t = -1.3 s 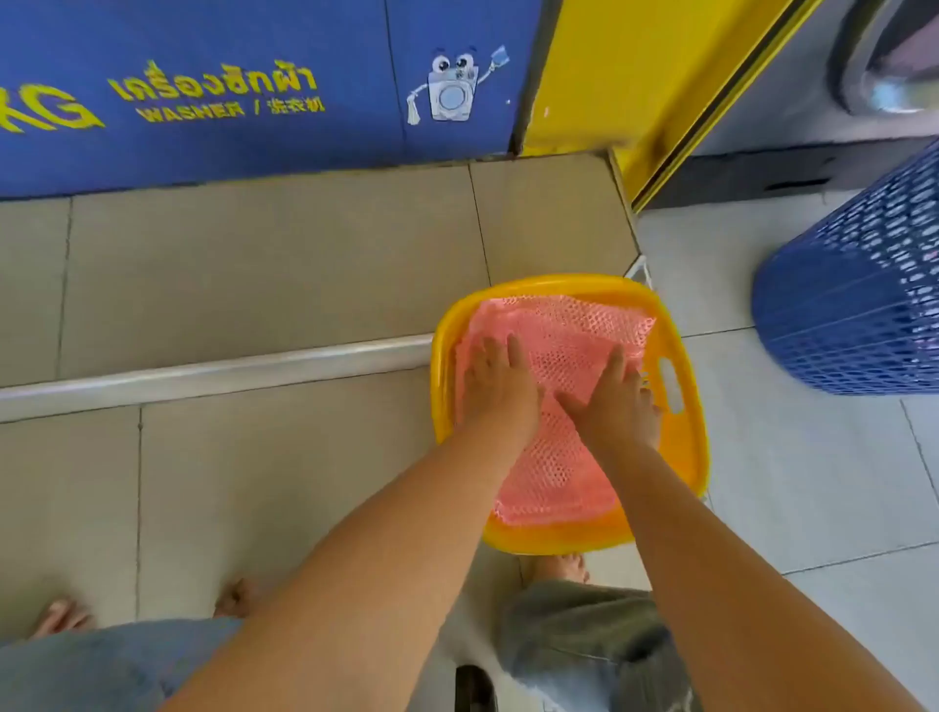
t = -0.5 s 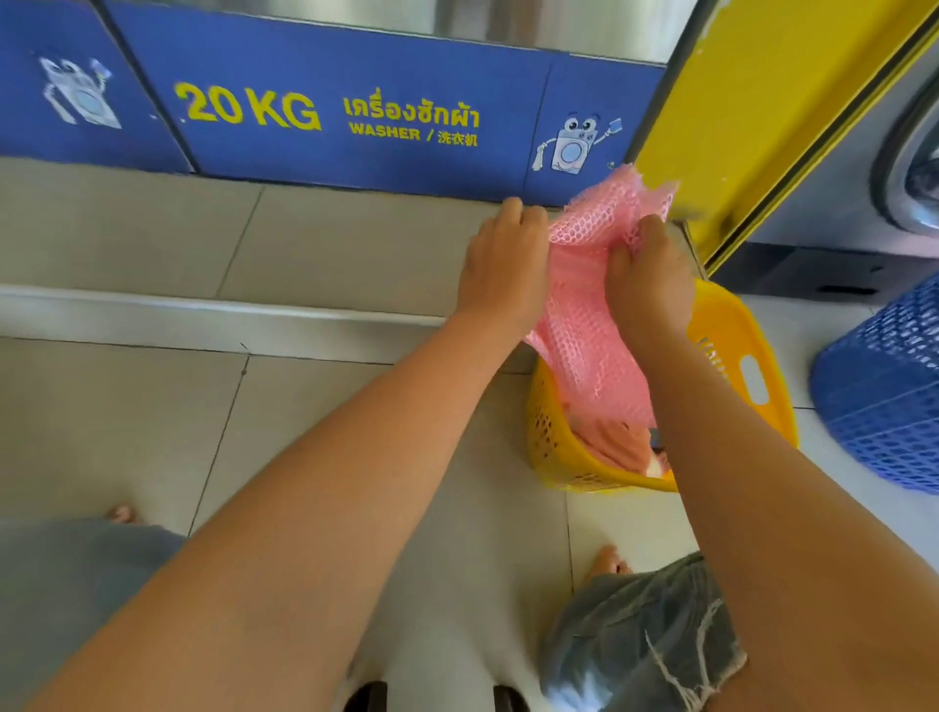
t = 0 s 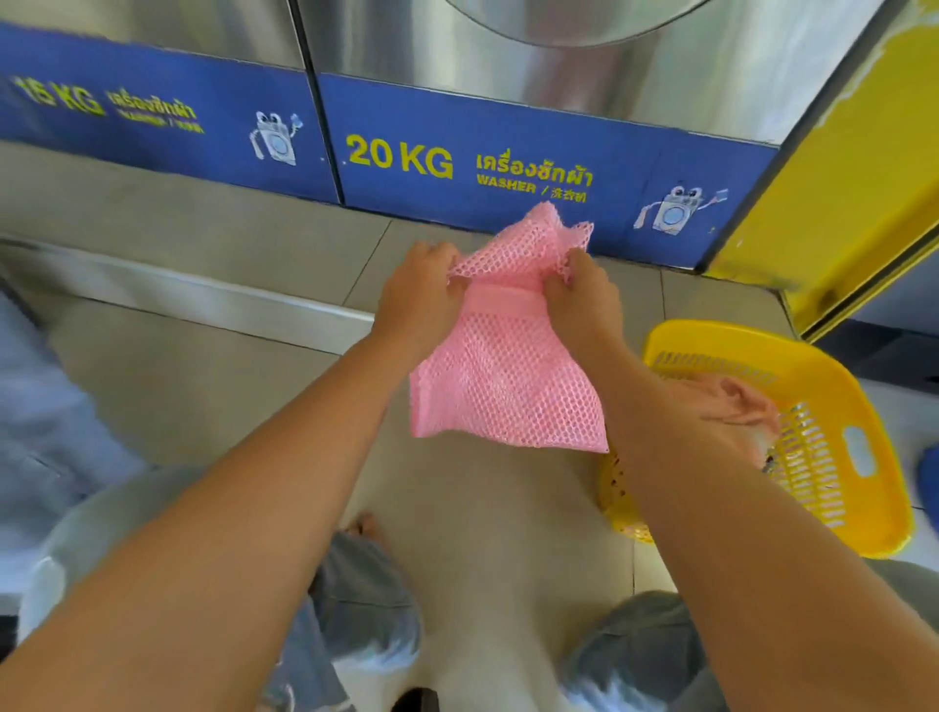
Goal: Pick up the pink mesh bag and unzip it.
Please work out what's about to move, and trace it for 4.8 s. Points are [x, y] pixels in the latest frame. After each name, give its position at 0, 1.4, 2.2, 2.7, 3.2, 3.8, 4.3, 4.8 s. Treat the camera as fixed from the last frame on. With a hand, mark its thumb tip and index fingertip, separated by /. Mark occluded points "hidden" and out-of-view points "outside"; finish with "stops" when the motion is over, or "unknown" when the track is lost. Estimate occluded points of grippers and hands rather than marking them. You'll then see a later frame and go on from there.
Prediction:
pink mesh bag: [508, 345] [495, 431] [494, 427] [469, 386] [494, 424] [467, 393] [477, 438] [487, 442]
left hand: [458, 273]/[453, 275] [477, 354]/[478, 339] [487, 349]/[483, 364] [380, 333]/[356, 318] [482, 354]/[487, 348] [373, 321]/[371, 325] [507, 371]/[502, 375] [533, 379]/[475, 379]
right hand: [553, 274]/[557, 281] [492, 372]/[493, 384] [499, 368]/[502, 381] [550, 355]/[547, 363] [510, 352]/[508, 353] [605, 360]/[607, 362] [525, 338]/[503, 388] [516, 362]/[511, 352]

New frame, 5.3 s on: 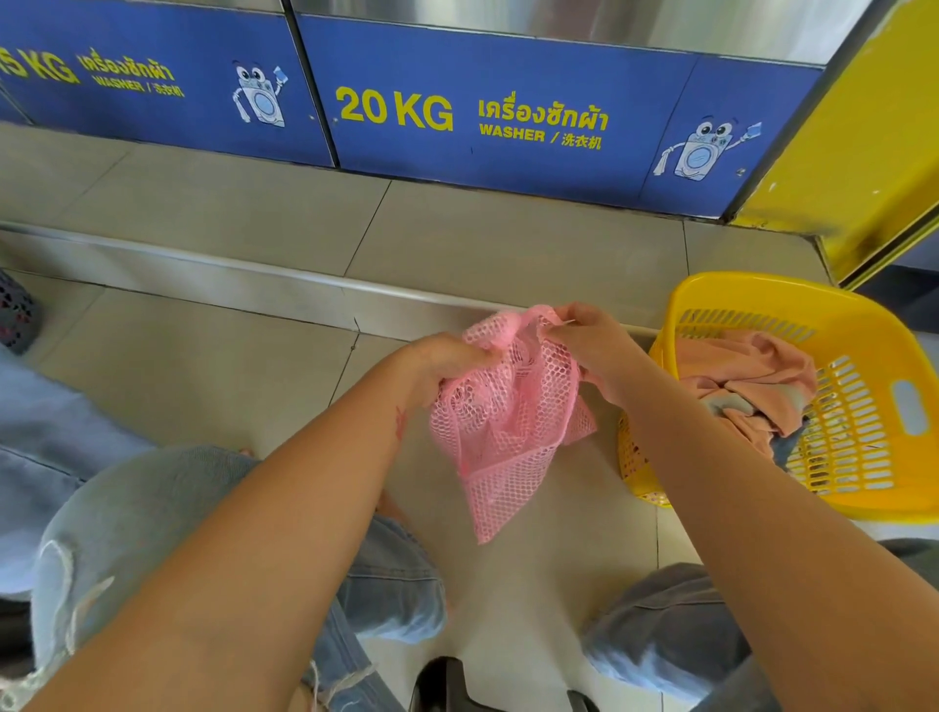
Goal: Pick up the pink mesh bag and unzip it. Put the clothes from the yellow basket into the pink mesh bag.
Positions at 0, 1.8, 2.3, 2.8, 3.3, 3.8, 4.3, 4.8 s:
pink mesh bag: [508, 411] [574, 377] [560, 380] [540, 377] [537, 373] [538, 374] [536, 374] [523, 376]
peach garment: [745, 379] hidden [735, 366] [795, 291] [702, 335] [684, 370] [665, 395] [718, 294]
left hand: [504, 360]/[491, 369] [563, 259]/[555, 259] [533, 237]/[534, 236] [542, 206]/[537, 221] [562, 196]/[579, 234] [595, 206]/[583, 223] [580, 215]/[567, 235] [551, 212]/[564, 239]

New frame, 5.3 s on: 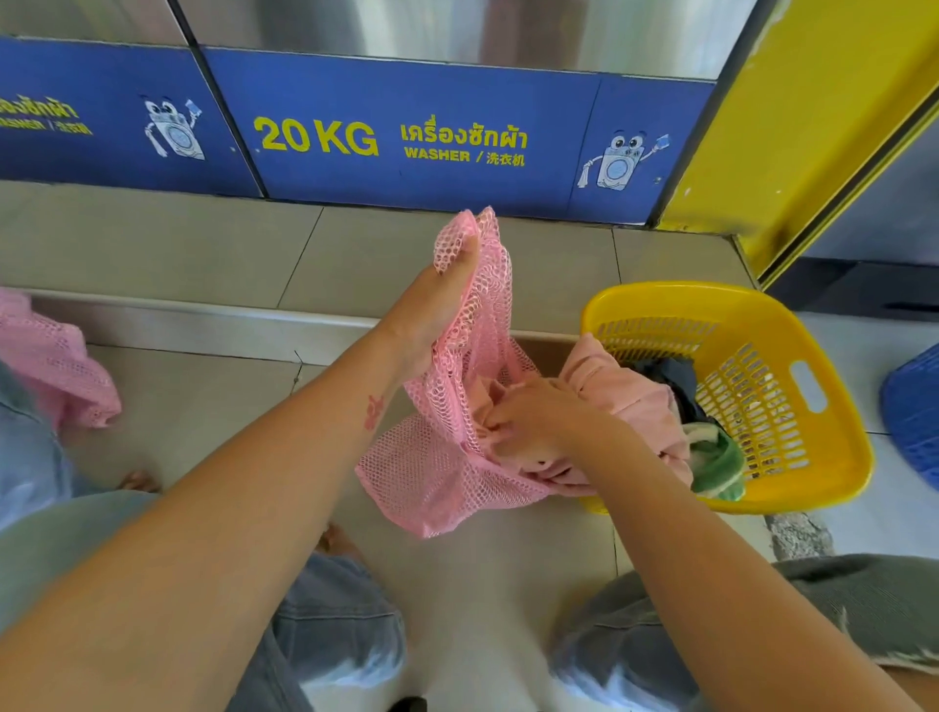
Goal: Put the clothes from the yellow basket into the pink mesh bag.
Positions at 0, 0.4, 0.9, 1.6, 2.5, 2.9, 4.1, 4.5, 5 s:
pink mesh bag: [448, 411] [445, 419] [452, 435] [437, 426] [431, 424] [411, 421] [469, 432] [442, 429] [409, 421]
peach garment: [602, 404] [569, 419] [576, 370] [538, 406] [526, 411] [453, 403] [482, 429] stops
green and white striped towel: [714, 460] [714, 460] [714, 460] [714, 460] [714, 460] [714, 460] [646, 418] [619, 305] [528, 380]
left hand: [476, 230]/[482, 257] [469, 225]/[469, 254] [483, 255]/[488, 267] [511, 249]/[513, 246] [423, 272]/[422, 283] [412, 251]/[420, 269] [468, 275]/[461, 291] [413, 254]/[422, 280] [423, 254]/[432, 277]
right hand: [497, 447]/[486, 445] [590, 445]/[613, 355] [592, 295]/[604, 287] [523, 347]/[533, 339] [561, 311]/[580, 300] [439, 427]/[435, 391] [654, 378]/[689, 353] [602, 232]/[614, 192] [422, 395]/[429, 372]

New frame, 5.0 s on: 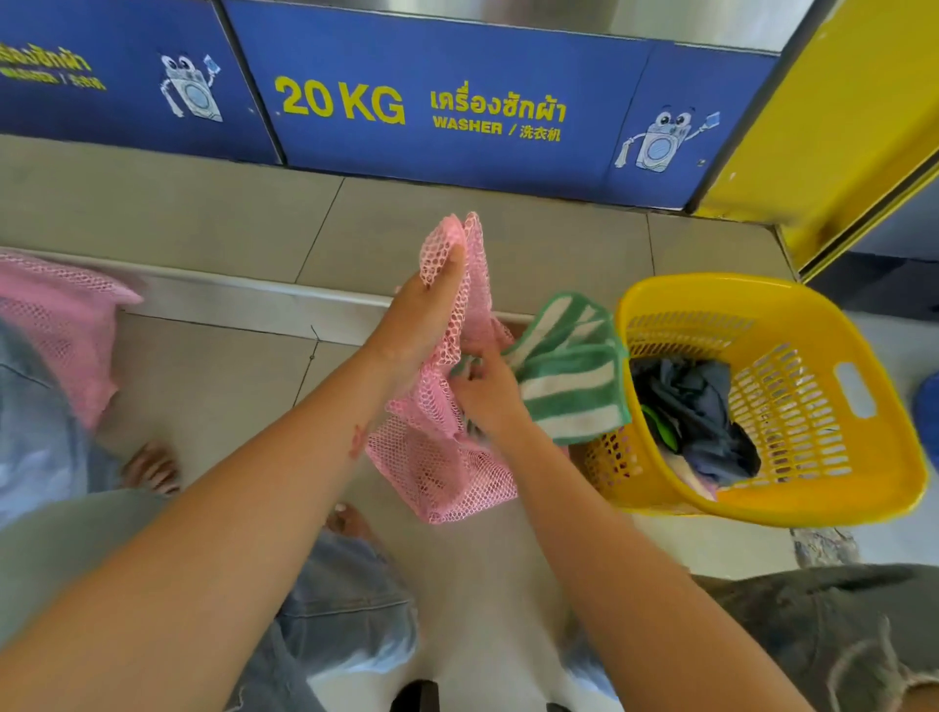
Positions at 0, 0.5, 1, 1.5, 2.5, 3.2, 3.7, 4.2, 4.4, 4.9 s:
pink mesh bag: [437, 411] [433, 409] [429, 408] [431, 380] [497, 420] [473, 427] [458, 424] [440, 418] [439, 419] [446, 424]
green and white striped towel: [565, 374] [491, 403] [483, 406] [478, 395] [506, 429] stops
purple and white striped towel: [690, 474] [690, 474] [690, 474] [690, 474] hidden [717, 391] [671, 341] [604, 392] [559, 421] [592, 401]
green cloth with black trim: [663, 429] [663, 429] [663, 429] [663, 429] [663, 429] [715, 288] [603, 257] [624, 341] [641, 337] [619, 335]
left hand: [462, 234]/[466, 258] [416, 261]/[420, 274] [428, 258]/[427, 271] [412, 206]/[418, 223] [539, 273]/[518, 279] [485, 240]/[468, 266] [449, 227]/[451, 252] [446, 222]/[449, 245] [436, 228]/[443, 249] [449, 228]/[449, 252]
right hand: [448, 382]/[455, 358] [487, 452]/[520, 365] [503, 380]/[507, 383] [454, 434]/[460, 410] [640, 416]/[655, 427] [810, 266]/[787, 255] [697, 198]/[673, 201] [463, 353]/[465, 360] [527, 325]/[532, 293] [623, 336]/[638, 335]

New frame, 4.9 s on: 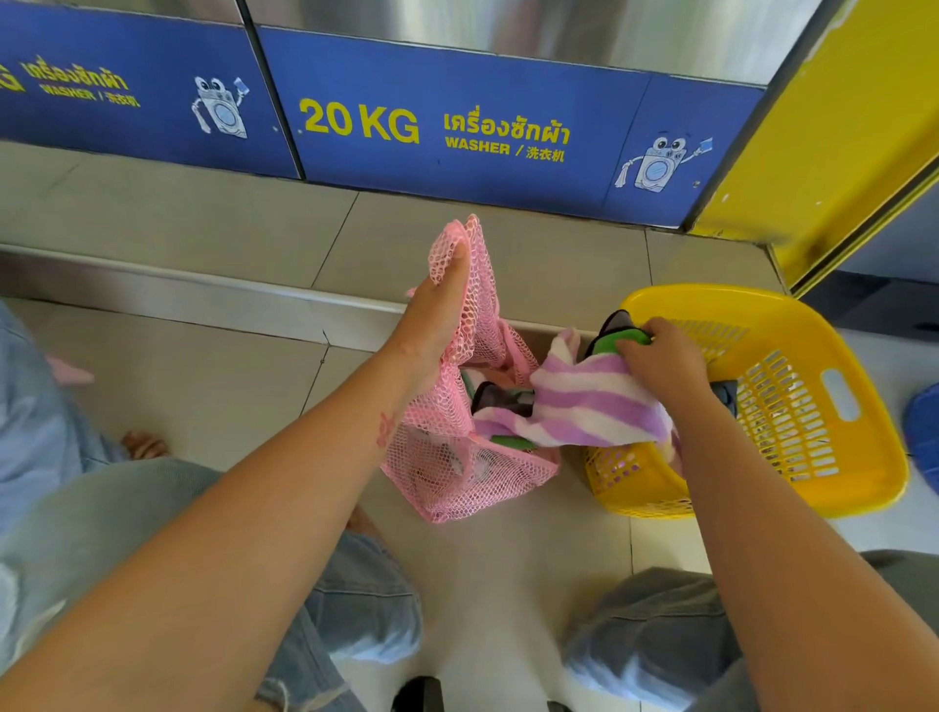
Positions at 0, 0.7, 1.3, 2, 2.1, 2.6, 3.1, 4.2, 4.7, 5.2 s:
pink mesh bag: [458, 415] [450, 413] [458, 422] [440, 406] [441, 405] [453, 412] [436, 412] [433, 390] [431, 381] [455, 413]
purple and white striped towel: [594, 399] [614, 400] [579, 400] [592, 378] [593, 379] [563, 379] [463, 360] [453, 375] stops
green cloth with black trim: [619, 338] [498, 366] [557, 422] [557, 422] [557, 422] [557, 422] [557, 422] [521, 415] [462, 386] [502, 394]
left hand: [467, 233]/[463, 258] [461, 227]/[458, 252] [462, 233]/[458, 259] [451, 236]/[460, 256] [458, 234]/[465, 254] [448, 234]/[455, 255] [418, 235]/[444, 271] [402, 239]/[415, 262] [413, 238]/[447, 262] [459, 267]/[465, 278]
right hand: [623, 339]/[637, 340] [471, 416]/[462, 406] [591, 395]/[622, 389] [446, 378]/[461, 338] [459, 408]/[463, 360] [578, 401]/[623, 374] [438, 357]/[439, 331] [526, 394]/[536, 387] [443, 426]/[430, 386] [482, 384]/[493, 338]

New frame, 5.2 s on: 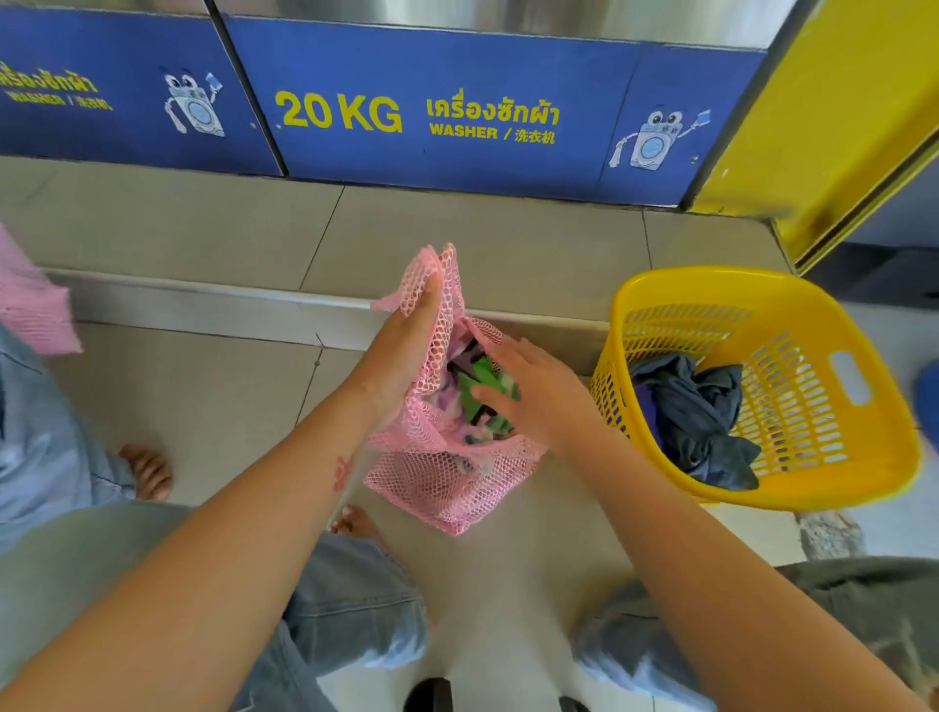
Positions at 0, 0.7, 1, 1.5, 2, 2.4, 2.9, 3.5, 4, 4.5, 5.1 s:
pink mesh bag: [448, 418] [498, 414] [496, 404] [493, 420] [462, 428] [439, 426] [448, 434] [439, 430] [414, 431] [419, 383] [468, 418]
dark blue-grey garment: [700, 418] [687, 398] [676, 399] [678, 380] [676, 269] [574, 370] [550, 384] [542, 380] [425, 357] [463, 364] [487, 386]
left hand: [443, 266]/[452, 275] [528, 292]/[518, 309] [528, 286]/[513, 307] [497, 249]/[488, 282] [430, 231]/[443, 259] [427, 248]/[458, 275] [439, 247]/[449, 264] [422, 242]/[436, 260] [378, 251]/[417, 272] [362, 239]/[374, 231] [457, 261]/[454, 280]
right hand: [476, 385]/[486, 336] [661, 394]/[692, 364] [676, 401]/[704, 372] [706, 318]/[695, 312] [748, 158]/[740, 170] [462, 372]/[462, 359] [597, 401]/[599, 330] [596, 320]/[588, 304] [412, 334]/[407, 319] [424, 425]/[411, 385] [596, 330]/[610, 281]

